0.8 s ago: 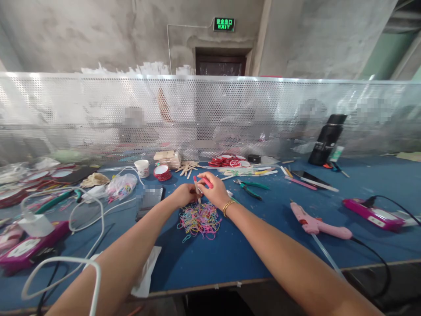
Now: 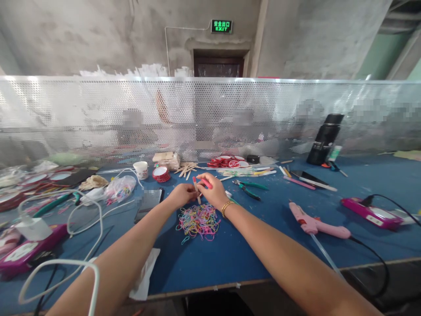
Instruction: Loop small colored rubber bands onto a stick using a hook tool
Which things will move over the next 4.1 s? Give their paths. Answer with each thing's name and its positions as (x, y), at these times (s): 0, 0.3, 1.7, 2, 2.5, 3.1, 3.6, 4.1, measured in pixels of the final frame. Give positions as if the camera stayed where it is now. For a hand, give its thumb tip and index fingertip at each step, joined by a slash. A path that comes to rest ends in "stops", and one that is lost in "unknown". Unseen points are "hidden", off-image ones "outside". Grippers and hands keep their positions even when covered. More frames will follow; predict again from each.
right hand: (200, 185)/(197, 179) (204, 175)/(198, 177) (201, 182)/(202, 186) stops

